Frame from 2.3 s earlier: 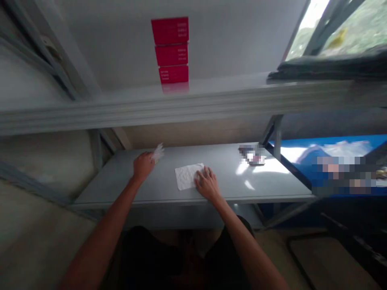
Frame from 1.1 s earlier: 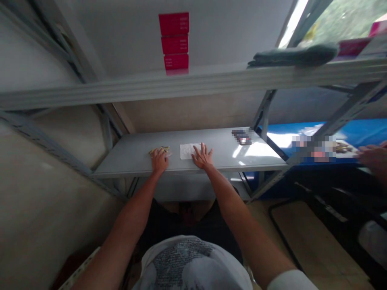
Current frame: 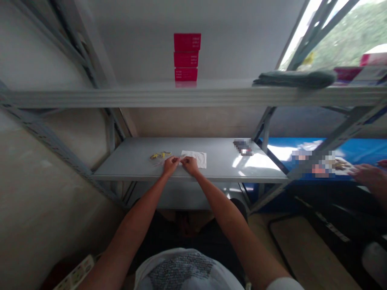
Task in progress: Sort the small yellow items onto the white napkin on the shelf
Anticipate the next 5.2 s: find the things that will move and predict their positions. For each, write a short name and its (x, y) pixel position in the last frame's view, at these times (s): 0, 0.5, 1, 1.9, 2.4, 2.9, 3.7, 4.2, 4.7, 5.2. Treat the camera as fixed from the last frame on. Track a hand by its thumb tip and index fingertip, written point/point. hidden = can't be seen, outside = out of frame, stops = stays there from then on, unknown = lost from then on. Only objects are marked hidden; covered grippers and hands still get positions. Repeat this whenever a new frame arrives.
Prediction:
small clear plastic bag: (180, 161) (179, 162) (180, 161) (181, 162) (181, 162) (181, 164) (182, 154) (188, 155) stops
left hand: (180, 159)/(181, 161) (179, 159)/(180, 162) (179, 160)/(180, 163) (180, 161)/(181, 163) (179, 161)/(180, 162) (179, 162)/(180, 165) (180, 152)/(178, 148) (184, 154)/(181, 150) (181, 153)/(179, 148) (183, 154)/(183, 150)
right hand: (183, 161)/(182, 163) (183, 162)/(180, 164) (182, 162)/(181, 162) (183, 163)/(180, 164) (183, 162)/(181, 163) (183, 161)/(181, 164) (188, 151)/(182, 149) (195, 154)/(195, 152) stops

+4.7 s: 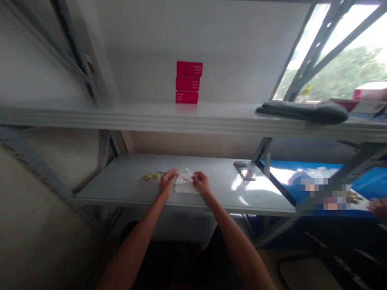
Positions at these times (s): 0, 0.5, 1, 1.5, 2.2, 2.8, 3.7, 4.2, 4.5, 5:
small clear plastic bag: (185, 176) (187, 177) (188, 177) (188, 178) (210, 178) stops
left hand: (177, 175)/(176, 169) (180, 177)/(180, 172) (180, 178)/(180, 170) (183, 181)/(184, 172) (173, 181)/(177, 177) (172, 176)/(172, 177) (174, 180)/(175, 177) (176, 182)/(175, 183) (176, 182)/(177, 184) (175, 183)/(175, 186)
right hand: (193, 177)/(194, 175) (194, 176)/(194, 177) (195, 176)/(193, 177) (193, 177)/(193, 178) (212, 176)/(213, 175) (180, 178)/(180, 180) (179, 182)/(177, 183) (178, 185)/(177, 187) (180, 185)/(177, 187) (183, 183)/(180, 185)

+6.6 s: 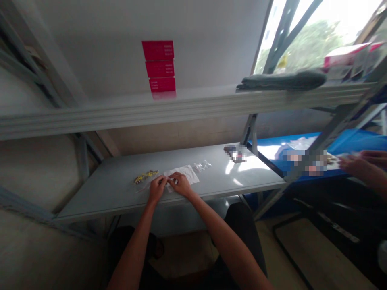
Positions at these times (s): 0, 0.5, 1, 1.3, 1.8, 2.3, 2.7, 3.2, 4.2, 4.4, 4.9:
small clear plastic bag: (167, 180) (169, 176) (171, 176) (171, 176) (172, 176) (174, 175) (175, 175) (203, 168) hidden hidden hidden
left hand: (167, 178)/(168, 182) (165, 174)/(161, 169) (164, 175)/(163, 173) (163, 175)/(163, 173) (163, 176)/(162, 171) (167, 178)/(169, 172) (168, 179)/(169, 171) (165, 183)/(170, 177) (162, 178)/(167, 176) (166, 178)/(168, 176) (165, 179)/(166, 180)
right hand: (169, 180)/(167, 180) (177, 171)/(174, 168) (178, 173)/(178, 174) (178, 174)/(180, 167) (180, 170)/(179, 173) (180, 171)/(180, 172) (181, 169)/(181, 172) (204, 166)/(207, 163) (170, 175)/(169, 179) (170, 175)/(170, 179) (169, 177)/(169, 182)

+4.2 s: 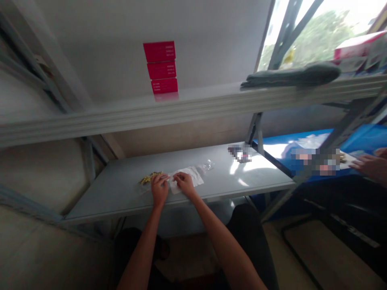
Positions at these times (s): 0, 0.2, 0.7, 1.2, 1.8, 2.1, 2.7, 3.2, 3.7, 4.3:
small clear plastic bag: (170, 179) (173, 179) (172, 182) (173, 177) (176, 176) (174, 176) (173, 175) (175, 177) (176, 176) (179, 177)
right hand: (175, 176)/(174, 180) (174, 176)/(174, 180) (174, 179)/(174, 183) (179, 175)/(179, 176) (183, 170)/(181, 172) stops

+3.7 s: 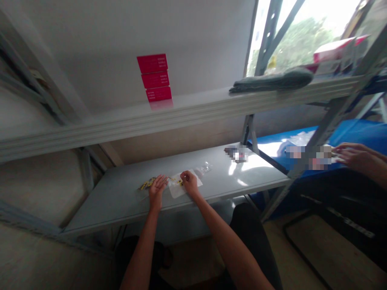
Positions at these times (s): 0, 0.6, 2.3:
left hand: (166, 183)/(162, 176) (170, 185)/(168, 177) (167, 186)/(170, 184)

